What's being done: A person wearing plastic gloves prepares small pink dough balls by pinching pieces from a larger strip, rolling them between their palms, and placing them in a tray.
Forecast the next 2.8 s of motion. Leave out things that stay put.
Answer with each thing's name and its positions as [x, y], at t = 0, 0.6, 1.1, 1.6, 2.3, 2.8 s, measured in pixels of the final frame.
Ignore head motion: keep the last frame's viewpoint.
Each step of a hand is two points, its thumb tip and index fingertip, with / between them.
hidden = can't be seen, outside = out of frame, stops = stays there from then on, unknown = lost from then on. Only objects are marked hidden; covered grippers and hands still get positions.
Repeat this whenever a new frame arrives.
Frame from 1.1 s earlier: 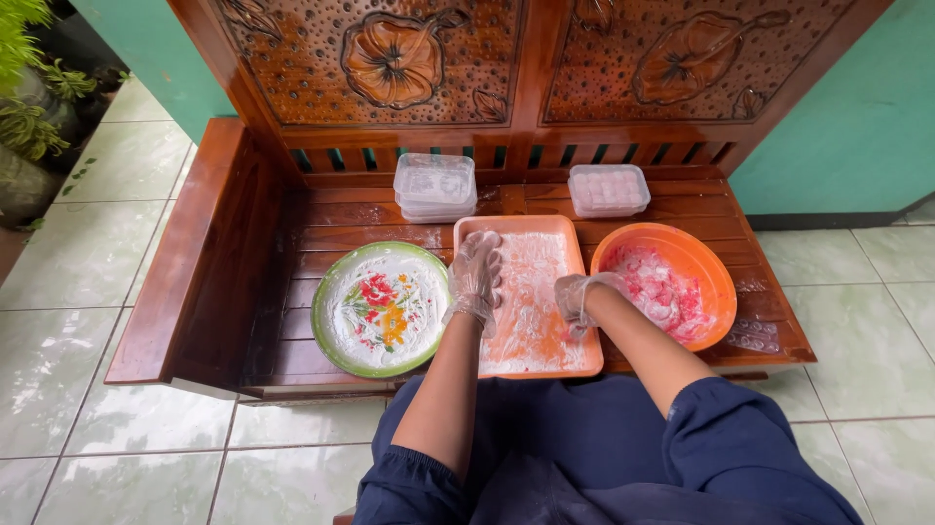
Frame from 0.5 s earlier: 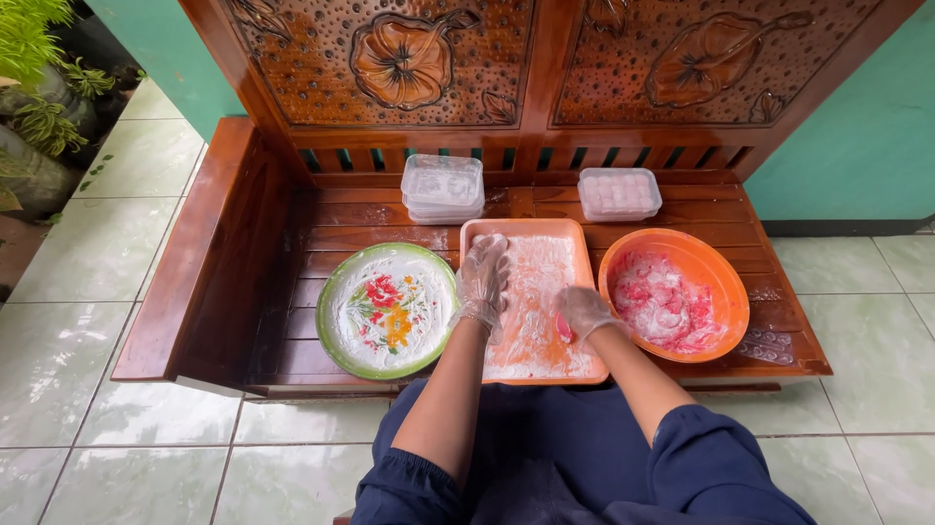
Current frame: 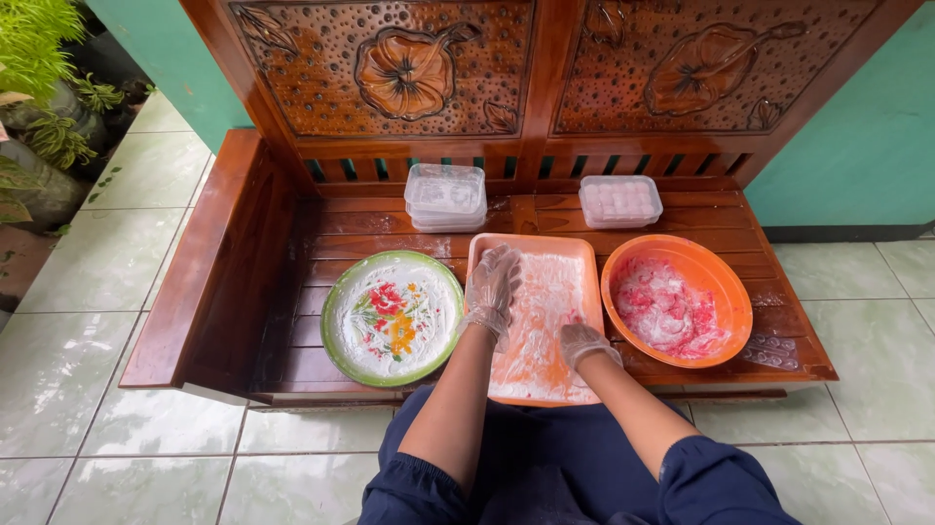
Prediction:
pink dough strip: [573, 318] [570, 315] [550, 294] [556, 296] [553, 272] [560, 249]
left hand: [517, 256]/[504, 249] [558, 359]/[544, 351] [551, 357]/[542, 355] [544, 272]/[545, 272] [521, 265]/[519, 260] [526, 247]/[522, 257]
right hand: [568, 344]/[570, 343] [560, 329]/[556, 331] [558, 300]/[554, 281] [570, 290]/[554, 280] [591, 274]/[604, 255] [607, 239]/[606, 227]

